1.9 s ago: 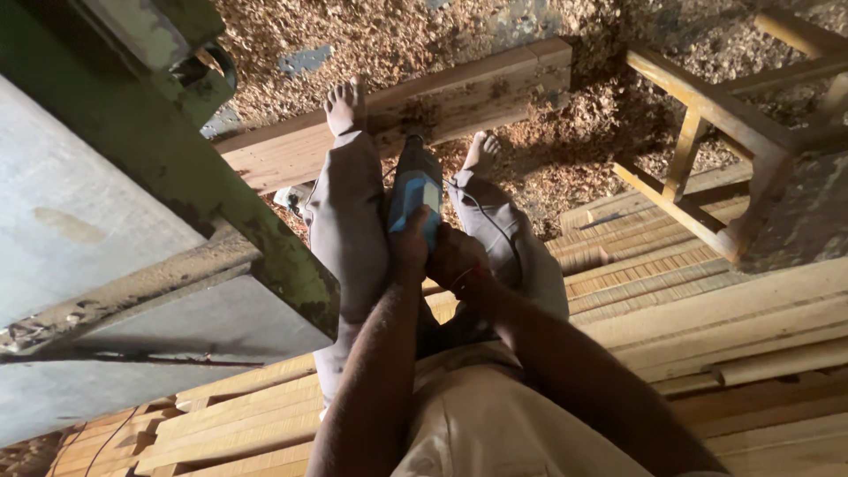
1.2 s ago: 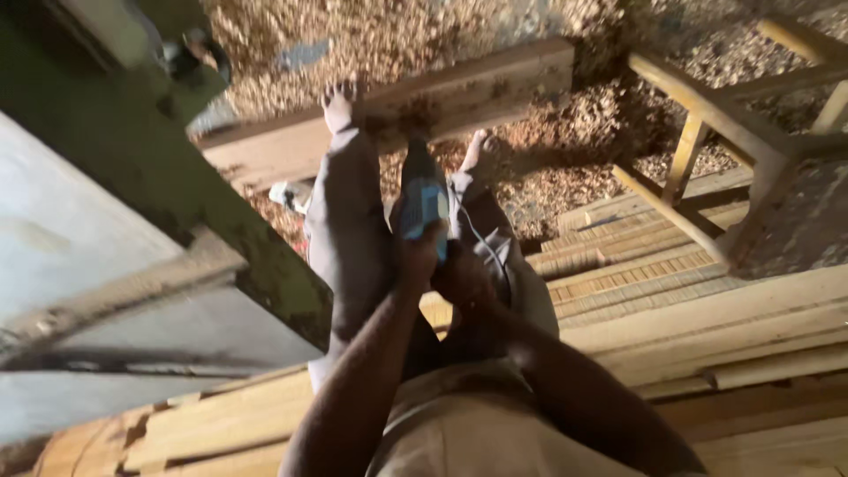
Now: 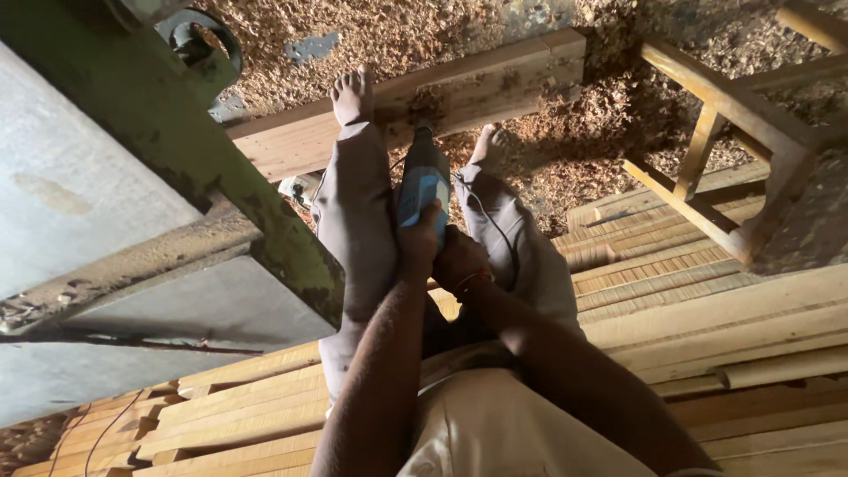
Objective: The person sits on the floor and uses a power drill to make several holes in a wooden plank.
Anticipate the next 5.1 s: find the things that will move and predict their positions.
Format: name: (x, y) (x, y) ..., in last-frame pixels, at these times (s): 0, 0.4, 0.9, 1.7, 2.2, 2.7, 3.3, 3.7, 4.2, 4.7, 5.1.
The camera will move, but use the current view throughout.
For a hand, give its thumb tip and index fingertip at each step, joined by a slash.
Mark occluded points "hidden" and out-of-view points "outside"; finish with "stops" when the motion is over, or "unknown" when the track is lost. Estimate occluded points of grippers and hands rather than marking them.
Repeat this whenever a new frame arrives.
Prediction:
left hand: (435, 202)/(408, 184) (433, 205)/(411, 187) (434, 203)/(408, 186) (434, 203)/(410, 187) (434, 203)/(414, 188) (435, 203)/(409, 185) (432, 202)/(408, 187) (435, 202)/(408, 183) (442, 210)/(409, 189) (420, 198)/(417, 188) (416, 198)/(414, 188)
right hand: (429, 255)/(447, 240) (433, 254)/(447, 241) (431, 249)/(446, 239) (434, 247)/(448, 233) (434, 248)/(447, 231) (431, 248)/(448, 228) (437, 244)/(448, 230) (430, 245)/(448, 232) (437, 247)/(454, 238) (424, 248)/(439, 229) (425, 234)/(441, 222)

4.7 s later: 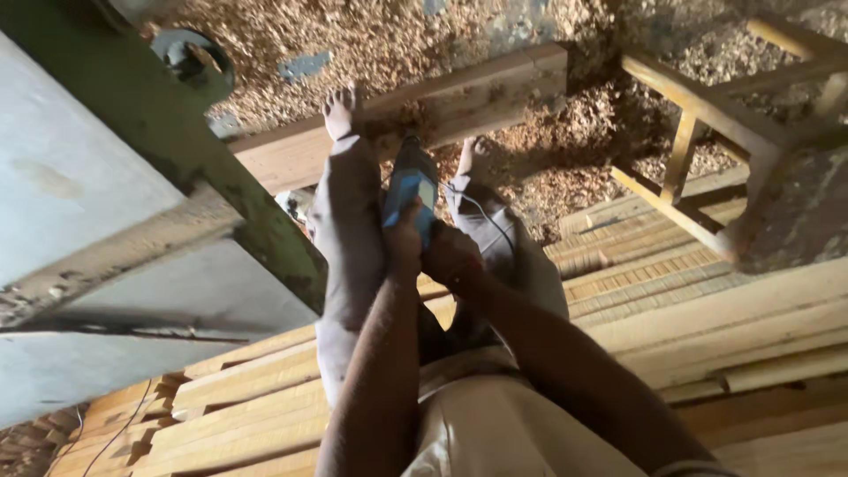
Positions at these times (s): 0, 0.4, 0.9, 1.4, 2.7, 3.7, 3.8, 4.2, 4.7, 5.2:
left hand: (414, 200)/(411, 191) (410, 200)/(408, 191) (423, 199)/(404, 182) (436, 206)/(405, 185) (424, 206)/(400, 188) (418, 200)/(403, 186) stops
right hand: (420, 251)/(435, 232) (420, 236)/(436, 225) (427, 240)/(435, 227) (436, 241)/(447, 228) (424, 249)/(439, 233) stops

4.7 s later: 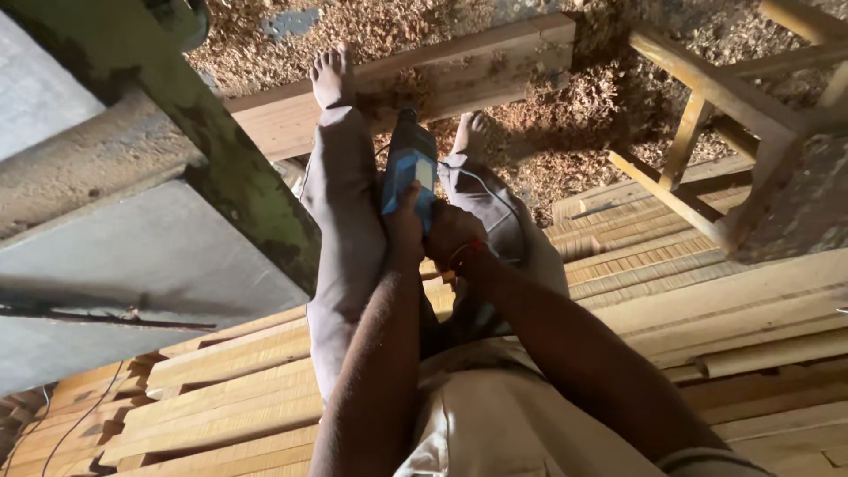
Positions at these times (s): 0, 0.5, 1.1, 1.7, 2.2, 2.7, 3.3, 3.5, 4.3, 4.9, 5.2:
blue power drill: (411, 170) (411, 174) (414, 183) (475, 188) (627, 218) (504, 218) (592, 220) (603, 206) (464, 208) stops
left hand: (417, 189)/(409, 179) (410, 187)/(414, 183) (421, 198)/(421, 193) (445, 256)/(426, 210) (447, 316)/(427, 276) (462, 243)/(457, 229) (435, 285)/(424, 255) (420, 267)/(406, 239) (470, 215)/(441, 201) (470, 214)/(438, 204) (470, 210)/(441, 193)
right hand: (423, 236)/(436, 218) (419, 234)/(438, 209) (418, 235)/(432, 211) (483, 247)/(497, 227) (620, 272)/(620, 272) (526, 276)/(540, 260) (593, 283)/(604, 274) (603, 274)/(613, 261) (492, 268)/(500, 225) (492, 265)/(499, 221) (487, 256)/(494, 221)

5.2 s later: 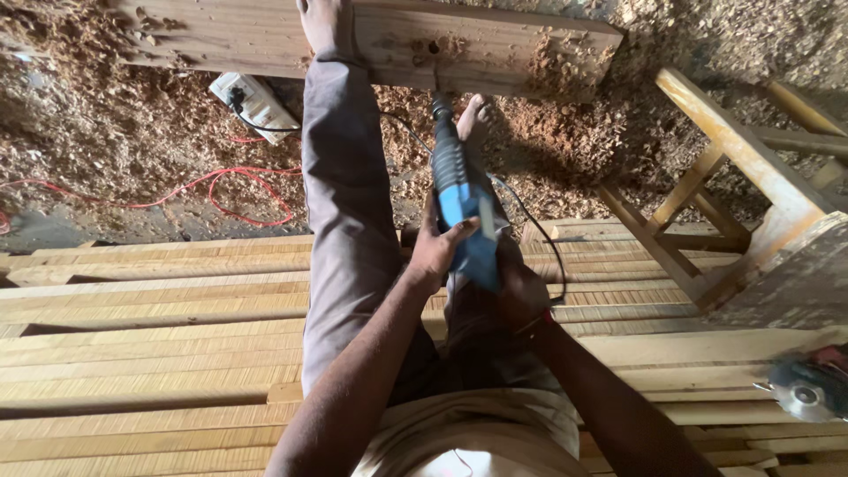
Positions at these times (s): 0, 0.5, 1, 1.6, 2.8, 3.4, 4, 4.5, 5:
blue power drill: (462, 208) (509, 173) (503, 176) (451, 164) (441, 141) (452, 133) stops
left hand: (475, 223)/(440, 186) (558, 224)/(508, 154) (550, 234)/(502, 164) (474, 192)/(423, 150) (455, 164)/(419, 120) (459, 150)/(422, 108) (454, 144)/(424, 107) (455, 142)/(427, 104) (455, 144)/(435, 111)
right hand: (474, 280)/(495, 243) (521, 246)/(526, 241) (517, 251)/(527, 242) (438, 243)/(454, 208) (401, 220)/(420, 204) (416, 210)/(440, 197) (418, 210)/(442, 196) (422, 201)/(441, 191) (424, 208)/(444, 194)

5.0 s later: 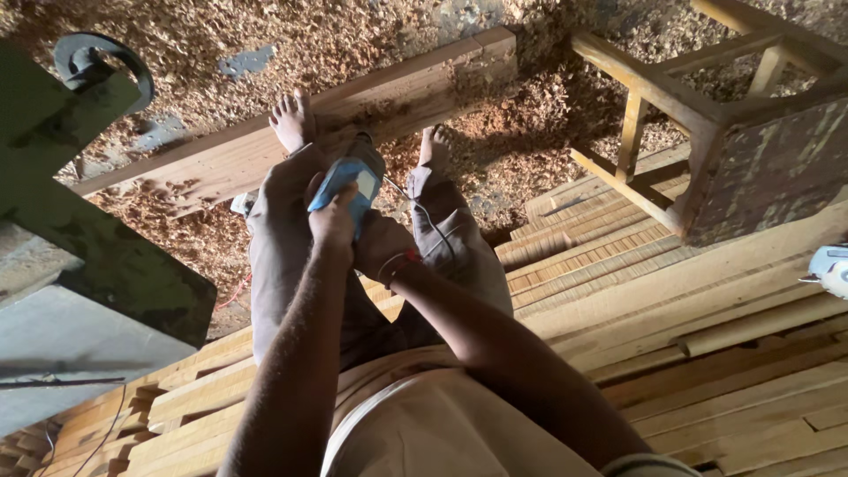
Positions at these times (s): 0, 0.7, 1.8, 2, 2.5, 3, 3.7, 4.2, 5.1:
left hand: (355, 187)/(336, 171) (355, 180)/(339, 164) (358, 174)/(343, 157) (357, 175)/(331, 155) (360, 178)/(333, 159) (360, 179)/(342, 160) (360, 179)/(335, 159) (358, 179)/(337, 160) (360, 179)/(345, 157)

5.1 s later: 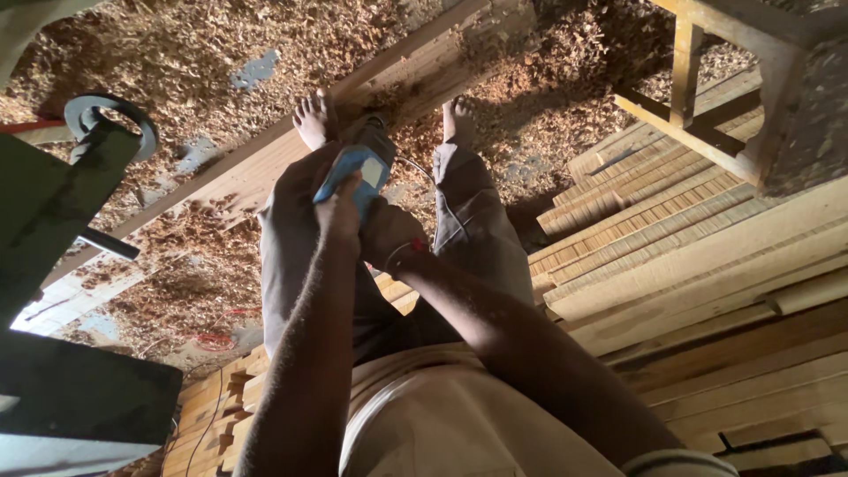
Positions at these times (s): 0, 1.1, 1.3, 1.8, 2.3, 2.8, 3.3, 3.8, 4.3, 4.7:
left hand: (359, 178)/(344, 158) (358, 180)/(339, 162) (358, 181)/(335, 163) stops

